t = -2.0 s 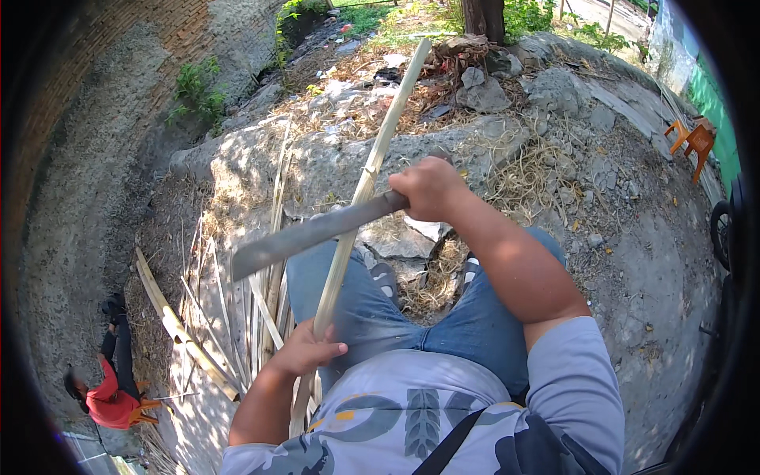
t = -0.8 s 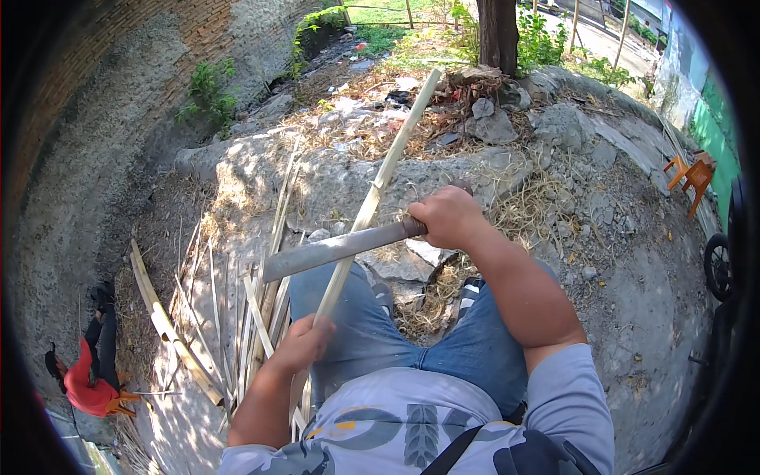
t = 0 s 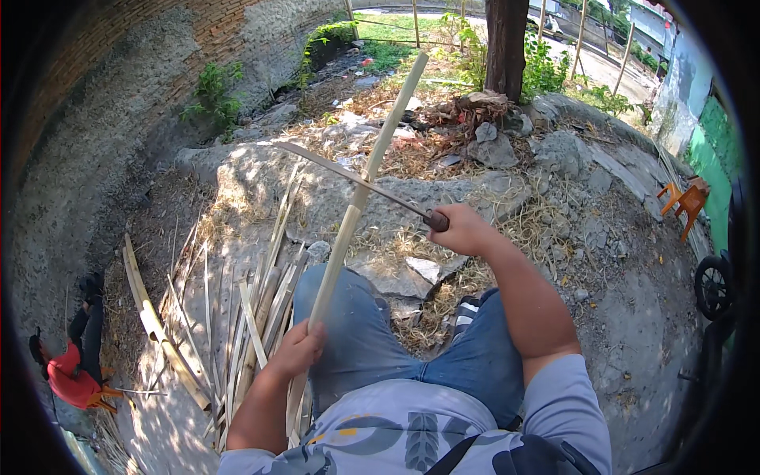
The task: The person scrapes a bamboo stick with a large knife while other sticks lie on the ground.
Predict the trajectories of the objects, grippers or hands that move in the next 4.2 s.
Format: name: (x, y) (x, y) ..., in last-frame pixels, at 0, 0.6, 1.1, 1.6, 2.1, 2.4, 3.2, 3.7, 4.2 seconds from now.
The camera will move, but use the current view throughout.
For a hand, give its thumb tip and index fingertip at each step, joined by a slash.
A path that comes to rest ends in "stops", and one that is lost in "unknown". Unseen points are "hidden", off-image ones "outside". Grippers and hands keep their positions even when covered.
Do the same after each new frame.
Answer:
large knife with wooden handle: (380, 192) (389, 192) (367, 249) (390, 200) (365, 262) (395, 196) (401, 192) (377, 234) (400, 192)
long pale bamboo strip: (349, 223) (369, 244) stops
right hand: (434, 239)/(433, 228) (448, 223)/(451, 216) (429, 247)/(426, 239) (444, 230)/(447, 223) (422, 249)/(420, 241) (451, 219)/(453, 212) (457, 215)/(458, 209) (439, 243)/(437, 234) (446, 232)/(447, 227)

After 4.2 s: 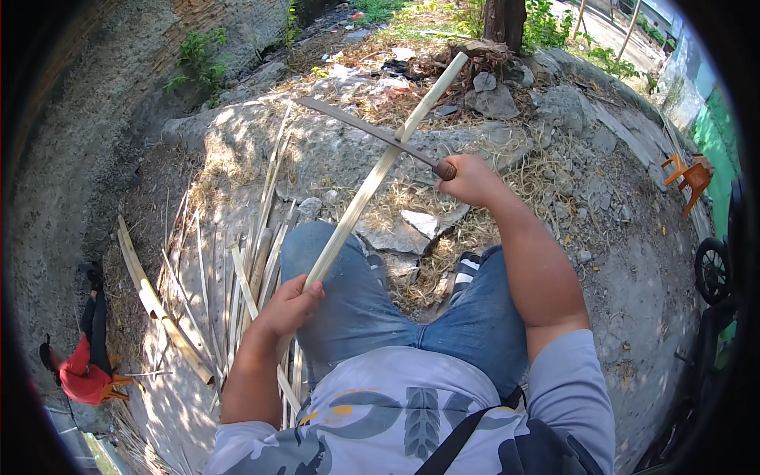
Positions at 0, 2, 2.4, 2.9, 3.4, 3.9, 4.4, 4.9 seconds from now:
large knife with wooden handle: (392, 140) (400, 127) (389, 132) (396, 122) (367, 182) (405, 129) (362, 198) (379, 149)
long pale bamboo strip: (360, 202) (360, 194) (356, 193) (355, 189) (354, 188) (361, 195) (352, 187) (348, 205)
left hand: (321, 281)/(320, 295) (325, 278)/(325, 289) (319, 277)/(320, 292) (321, 276)/(322, 290) (319, 276)/(318, 289) (323, 276)/(323, 289) (316, 277)/(318, 288) (309, 319)/(312, 330)
right hand: (443, 183)/(444, 178) (458, 164)/(459, 156) (438, 183)/(444, 174) (456, 161)/(459, 155) (436, 195)/(433, 185) (459, 170)/(458, 160) (432, 193)/(427, 185) (446, 180)/(442, 171)

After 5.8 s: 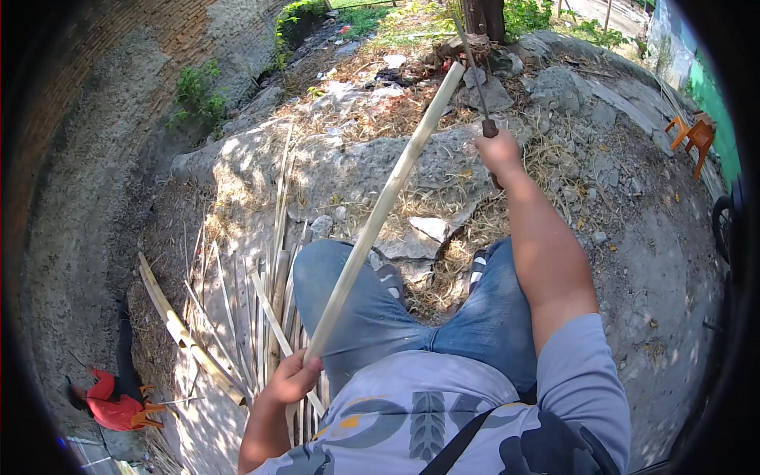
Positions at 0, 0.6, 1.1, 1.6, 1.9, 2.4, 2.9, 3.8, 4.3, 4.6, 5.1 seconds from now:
large knife with wooden handle: (477, 81) (454, 71) (353, 185) (359, 180) (362, 204) (357, 189) (377, 144) (372, 150) (381, 157) (373, 158) (361, 206)
long pale bamboo strip: (370, 230) (347, 202) (350, 202) (345, 210) (352, 216) (347, 216) (350, 212) (356, 213) (356, 216) (352, 221) (355, 210)
left hand: (315, 357)/(319, 368) (314, 336)/(320, 349) (319, 337)/(323, 347) (317, 338)/(321, 348) (317, 340)/(322, 350) (321, 339)/(327, 352) (327, 338)/(328, 347) (326, 340)/(332, 350) (310, 336)/(318, 348) (319, 343)/(326, 356) (324, 333)/(332, 347)
right hand: (477, 142)/(483, 145) (457, 135)/(466, 137) (426, 177)/(424, 166) (432, 185)/(430, 175) (428, 186)/(424, 176) (428, 190)/(424, 179) (447, 169)/(447, 161) (438, 181)/(437, 170) (444, 175)/(444, 165) (439, 180)/(438, 170) (427, 186)/(424, 176)

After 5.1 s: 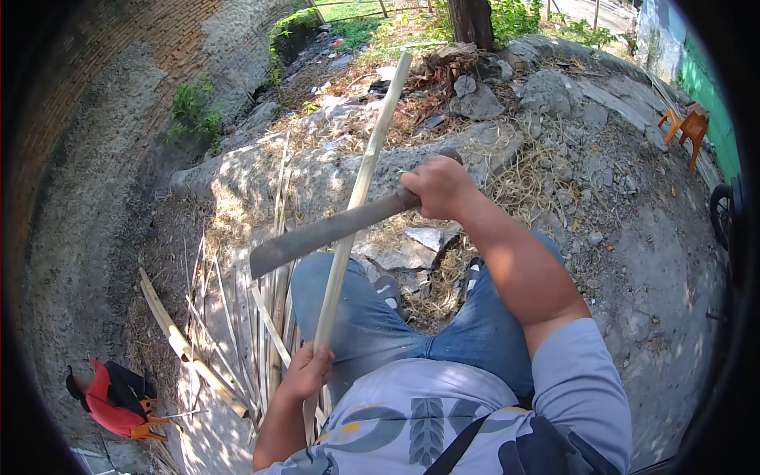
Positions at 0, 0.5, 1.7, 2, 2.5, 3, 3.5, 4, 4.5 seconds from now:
large knife with wooden handle: (356, 218) (358, 194) (423, 77) (372, 107) (347, 190) (348, 195) (334, 184) (343, 144) (373, 74)
long pale bamboo strip: (350, 223) (354, 231) (353, 222) (345, 236) (342, 263) (339, 241) (315, 206) (334, 171) (344, 114)
left hand: (323, 343)/(331, 357) (326, 347)/(332, 358) (316, 355)/(323, 367) (298, 334)/(296, 341) (272, 302)/(257, 302) (257, 268)/(249, 263) (226, 224)/(192, 204) (402, 249)/(385, 228) (467, 224)/(456, 202)
right hand: (419, 197)/(417, 187) (426, 202)/(422, 192) (434, 149)/(448, 154) (419, 169)/(432, 161) (406, 226)/(420, 213) (409, 232)/(409, 217) (402, 216)/(400, 200) (405, 191)/(415, 178) (409, 168)/(418, 159)

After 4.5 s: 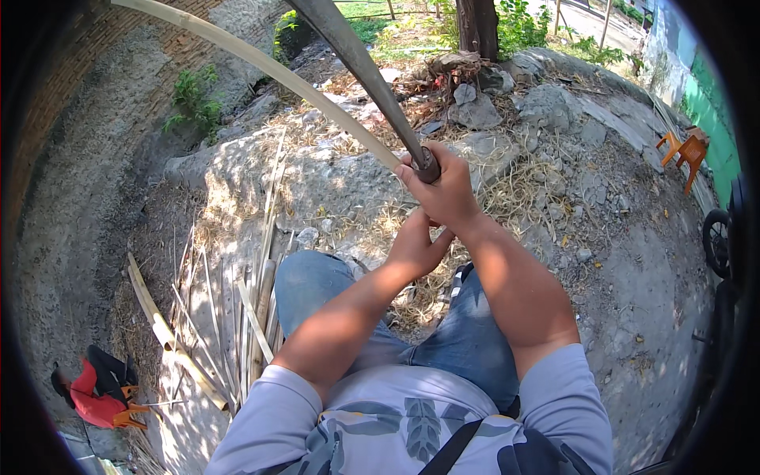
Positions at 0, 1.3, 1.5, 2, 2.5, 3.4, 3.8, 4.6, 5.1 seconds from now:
large knife with wooden handle: (370, 77) (326, 213) (335, 211) (338, 235) (359, 173) (377, 122) (394, 91) (383, 107) (374, 114)
long pale bamboo strip: (338, 115) (340, 180) (348, 194) (353, 205) (347, 190) (357, 198) (368, 209) (381, 224) (380, 217)
left hand: (454, 232)/(444, 210) (309, 296)/(313, 291) (303, 328)/(308, 324) (313, 329)/(317, 331) (305, 331)/(306, 335) (304, 343)/(306, 344) (301, 357)/(301, 358) (298, 363)/(292, 359) (345, 285)/(327, 263)
right hand: (399, 174)/(409, 166) (396, 210)/(396, 200) (408, 209)/(404, 199) (400, 220)/(396, 210) (422, 192)/(426, 183) (419, 181)/(432, 175) (418, 172)/(429, 171) (411, 184)/(423, 181) (406, 189)/(417, 181)

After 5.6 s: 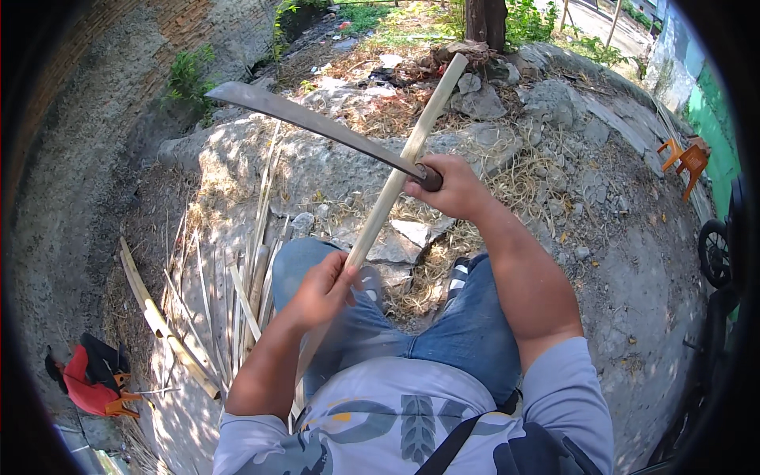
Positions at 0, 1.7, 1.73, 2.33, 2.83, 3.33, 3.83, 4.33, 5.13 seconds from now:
large knife with wooden handle: (350, 139) (370, 160) (369, 163) (374, 165) (387, 142) (354, 208) (362, 197) (386, 139) (386, 137)
long pale bamboo strip: (374, 223) (341, 233) (342, 233) (348, 235) (353, 235) (345, 236) (346, 236) (351, 232) (341, 229)
left hand: (354, 266)/(355, 267) (329, 268)/(333, 270) (329, 269)/(334, 270) (334, 273)/(335, 273) (335, 275)/(335, 277) (333, 275)/(333, 276) (331, 271)/(335, 275) stops
right hand: (406, 192)/(417, 179) (434, 181)/(441, 173) (433, 184)/(439, 175) (436, 184)/(442, 175) (439, 183)/(443, 174) (428, 197)/(423, 188) (432, 196)/(429, 186) (439, 177)/(445, 171) (448, 170)/(452, 163)

